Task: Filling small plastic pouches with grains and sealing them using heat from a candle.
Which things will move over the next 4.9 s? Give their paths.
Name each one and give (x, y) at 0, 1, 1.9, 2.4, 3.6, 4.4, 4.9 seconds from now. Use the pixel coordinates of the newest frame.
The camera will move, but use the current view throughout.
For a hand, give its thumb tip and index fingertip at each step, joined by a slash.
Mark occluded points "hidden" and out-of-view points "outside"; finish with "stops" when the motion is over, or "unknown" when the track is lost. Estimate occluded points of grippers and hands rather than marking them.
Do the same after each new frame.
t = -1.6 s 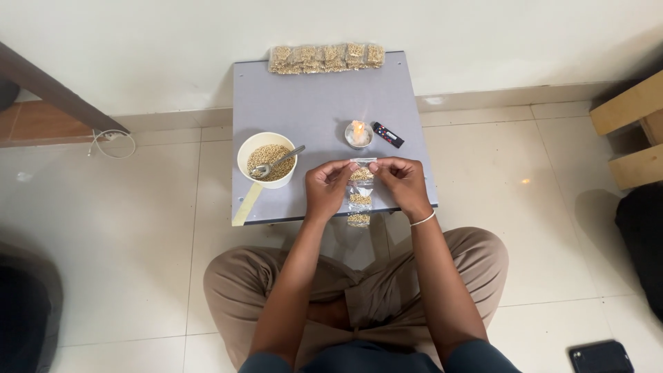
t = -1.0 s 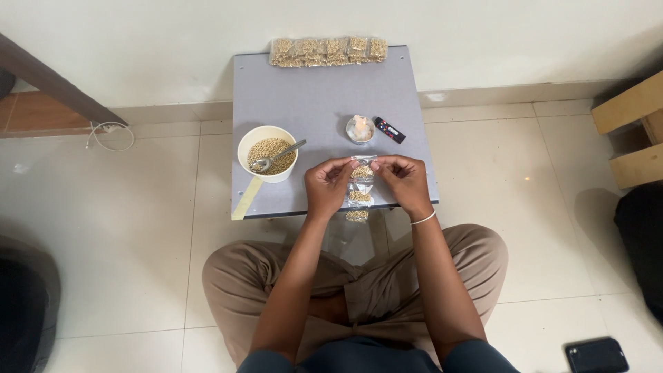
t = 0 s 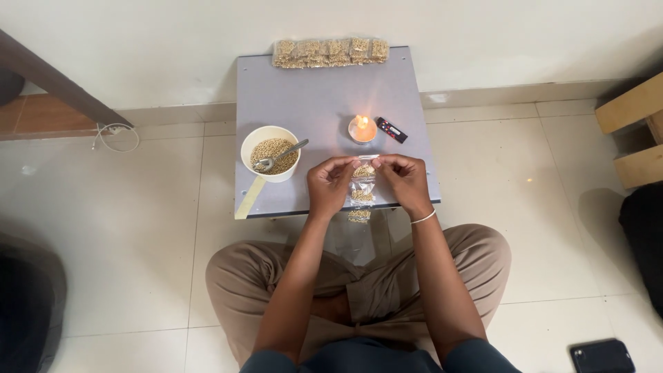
clear plastic pouch strip with grains: (362, 189) (365, 176) (364, 178) (365, 178) (363, 173) (370, 170) (375, 168)
left hand: (357, 164)/(357, 158) (347, 145)/(345, 142) (348, 149)/(347, 146) (349, 153)/(350, 152) (341, 140)/(340, 142) (352, 131)/(353, 132) (360, 128)/(361, 131)
right hand: (376, 163)/(375, 161) (367, 141)/(366, 140) (369, 143)/(366, 145) (370, 146)/(368, 145) (362, 135)/(361, 137) (375, 127)/(372, 129) (385, 125)/(383, 126)

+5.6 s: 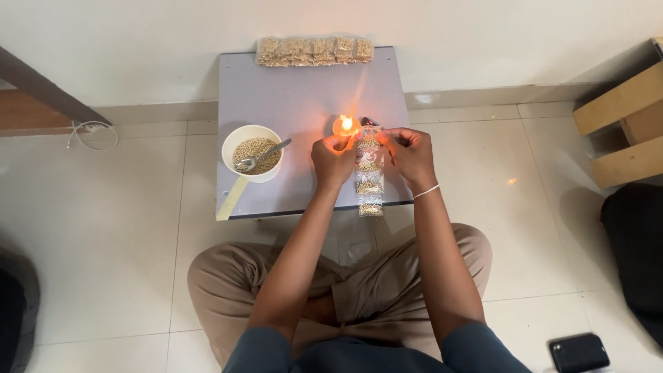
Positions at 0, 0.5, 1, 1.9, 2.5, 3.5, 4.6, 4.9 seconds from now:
clear plastic pouch strip with grains: (370, 174) (366, 183) (377, 227) (380, 284) (387, 309) (388, 338) (377, 368) outside
left hand: (359, 133)/(358, 143) (354, 152)/(358, 157) (375, 227)/(369, 211) (377, 286)/(378, 271) (379, 322)/(380, 298) (381, 360)/(384, 329) outside/(374, 354) outside/(373, 366)
right hand: (381, 135)/(380, 138) (386, 152)/(382, 153) (398, 208)/(397, 206) (398, 282)/(398, 247) (409, 271)/(412, 260) (417, 280)/(453, 266) (407, 311)/(444, 299) (407, 352)/(448, 340)

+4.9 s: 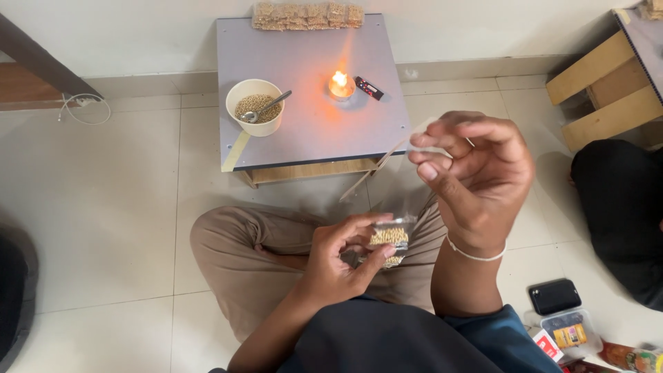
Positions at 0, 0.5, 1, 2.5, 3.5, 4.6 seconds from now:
clear plastic pouch strip with grains: (392, 218) (385, 230) (380, 180) (383, 185) (312, 185) (308, 185)
metal spoon: (265, 108) (265, 108) (265, 108) (265, 108) (281, 109) (295, 98)
left hand: (391, 249)/(390, 216) (400, 282)/(388, 223) (376, 175)/(376, 139) (386, 205)/(379, 172) (301, 156)/(303, 152) (282, 139)/(280, 131)
right hand: (424, 167)/(459, 139) (443, 210)/(506, 176) (387, 213)/(405, 178) (393, 180)/(392, 171) (297, 85)/(301, 93) (298, 73)/(301, 78)

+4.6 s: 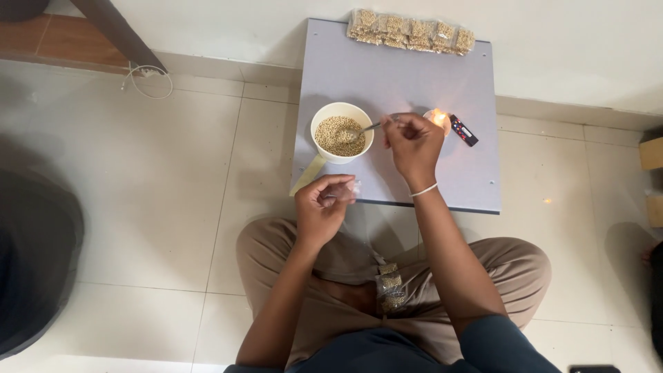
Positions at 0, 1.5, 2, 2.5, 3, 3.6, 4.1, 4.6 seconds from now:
clear plastic pouch strip with grains: (371, 247) (369, 235) (372, 235) (372, 248) (390, 304) (404, 333) (403, 286) (379, 250)
metal spoon: (365, 130) (380, 120) (382, 122) (380, 156) (427, 295) (481, 365) (484, 250) (412, 122)
left hand: (352, 188)/(352, 178) (353, 172)/(355, 169) (353, 173)/(356, 169) (365, 178)/(369, 170) (390, 234)/(402, 228) (415, 268)/(428, 258) (413, 213)/(425, 205) (372, 174)/(386, 172)
right hand: (384, 118)/(386, 122) (404, 102)/(403, 104) (401, 102)/(403, 107) (388, 136)/(394, 136) (428, 253)/(425, 246) (475, 309)/(471, 306) (509, 198)/(506, 196) (457, 106)/(447, 105)

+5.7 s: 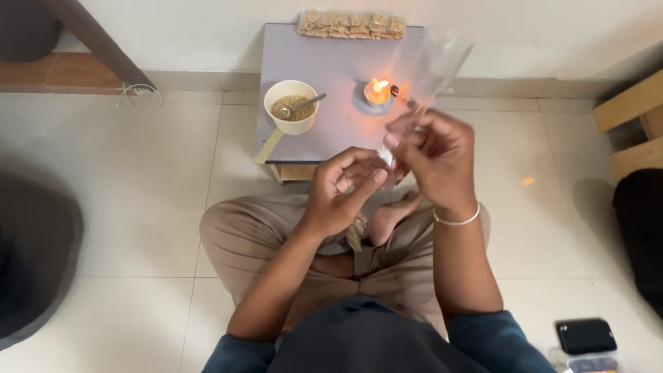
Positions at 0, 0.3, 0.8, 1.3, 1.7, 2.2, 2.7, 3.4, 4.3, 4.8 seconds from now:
clear plastic pouch strip with grains: (385, 166) (423, 198) (416, 216) (393, 176) (393, 118) (380, 165) (398, 194) (400, 225) (414, 215) (414, 218)
left hand: (381, 176)/(382, 160) (410, 218)/(423, 207) (359, 210)/(351, 223) (342, 206)/(347, 202) (394, 144)/(397, 142) (387, 131)/(395, 132) (400, 190)/(406, 180) (399, 216)/(399, 208) (403, 239)/(403, 215) (409, 205)/(411, 196)
right hand: (389, 139)/(393, 130) (434, 133)/(442, 132) (433, 148)/(442, 149) (401, 139)/(407, 130) (396, 96)/(399, 87) (392, 154)/(388, 142) (416, 174)/(419, 158) (420, 211)/(422, 201) (436, 202)/(435, 197) (427, 200)/(424, 188)

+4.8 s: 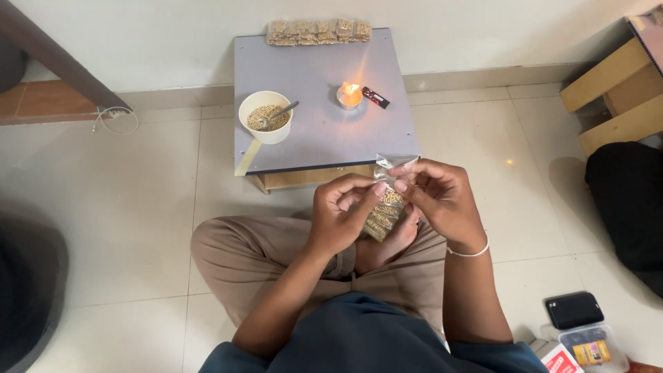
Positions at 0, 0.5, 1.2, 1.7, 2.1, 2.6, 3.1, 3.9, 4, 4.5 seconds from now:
clear plastic pouch strip with grains: (386, 204) (385, 199) (379, 198) (379, 203) (377, 202) (371, 205) (373, 196) (362, 139) (361, 137) (353, 130)
left hand: (380, 192)/(382, 184) (376, 191)/(379, 183) (372, 181)/(378, 175) (368, 188)/(366, 175) (371, 196)/(372, 182) (366, 196)/(365, 188) (369, 185)/(374, 178) (355, 124)/(359, 122) (352, 122)/(356, 121) (342, 113)/(345, 114)
right hand: (397, 185)/(393, 174) (401, 176)/(400, 172) (391, 188)/(391, 175) (393, 188)/(397, 173) (393, 193)/(392, 182) (388, 197)/(386, 186) (382, 186)/(386, 177) (377, 126)/(375, 125) (375, 123)/(374, 123) (366, 113)/(364, 113)

